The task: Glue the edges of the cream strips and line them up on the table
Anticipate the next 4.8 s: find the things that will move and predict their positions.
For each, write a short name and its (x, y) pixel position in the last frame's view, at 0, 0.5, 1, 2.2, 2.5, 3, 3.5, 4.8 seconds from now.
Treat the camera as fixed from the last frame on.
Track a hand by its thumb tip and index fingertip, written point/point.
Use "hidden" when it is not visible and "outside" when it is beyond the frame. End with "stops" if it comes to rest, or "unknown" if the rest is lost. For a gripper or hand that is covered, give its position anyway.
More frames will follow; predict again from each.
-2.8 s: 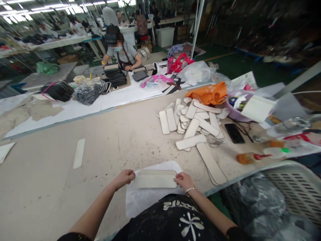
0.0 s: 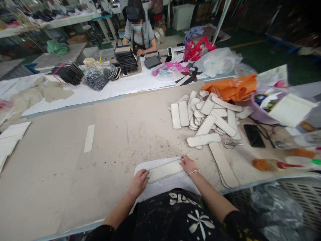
left hand: (147, 176)/(149, 173) (150, 180)/(152, 176) (150, 182)/(152, 178) (149, 184)/(154, 181) (156, 189)/(157, 179) (163, 188)/(160, 174) (155, 188)/(153, 176) (154, 167)/(153, 165)
right hand: (182, 163)/(181, 159) (182, 162)/(182, 156) (182, 162)/(182, 155) (177, 174)/(175, 162) (177, 174)/(176, 162) (177, 174)/(176, 162) (177, 172)/(176, 160) (177, 187)/(176, 184)

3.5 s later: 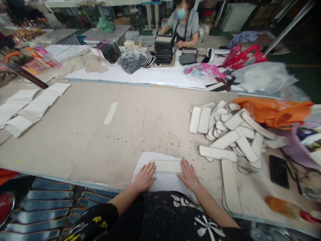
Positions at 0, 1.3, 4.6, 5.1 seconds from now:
cream strip: (167, 166) (169, 163) (259, 135) (259, 135)
rounded beige backing panel: (167, 166) (169, 163) (259, 135) (259, 135)
cream strip: (111, 113) (111, 113) (158, 167) (170, 173)
rounded beige backing panel: (231, 185) (231, 185) (169, 166) (174, 165)
left hand: (154, 178)/(156, 167) (162, 158)/(161, 157) (141, 169)/(144, 172) (150, 171)/(150, 172)
right hand: (179, 173)/(181, 162) (179, 185)/(177, 182) (182, 163)/(181, 157) (191, 174)/(188, 177)

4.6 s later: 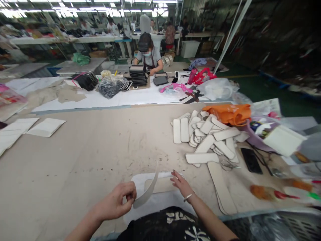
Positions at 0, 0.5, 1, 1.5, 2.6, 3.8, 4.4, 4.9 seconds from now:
cream strip: (148, 191) (166, 195) (165, 185) (166, 185) stops
left hand: (130, 200)/(133, 202) (141, 199)/(141, 200) (145, 184)/(145, 186) (146, 184)/(146, 185) (144, 184)/(144, 182) (145, 184)/(144, 179) stops
right hand: (172, 178)/(171, 171) (184, 188)/(182, 191) (184, 185)/(184, 191) stops

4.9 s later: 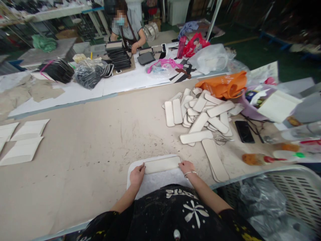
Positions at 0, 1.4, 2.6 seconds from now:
right hand: (180, 163)/(180, 167) (180, 164)/(180, 166) (169, 170)/(169, 157)

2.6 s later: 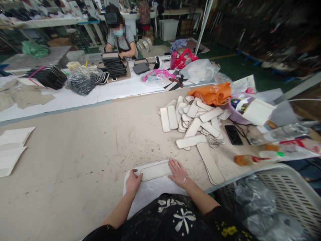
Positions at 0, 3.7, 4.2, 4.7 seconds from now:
cream strip: (156, 171) (195, 133) stops
rounded beige backing panel: (156, 171) (195, 133) stops
gray plastic bag: (256, 208) (256, 208) outside outside
right hand: (167, 176)/(167, 163) (270, 223)/(269, 213) unknown

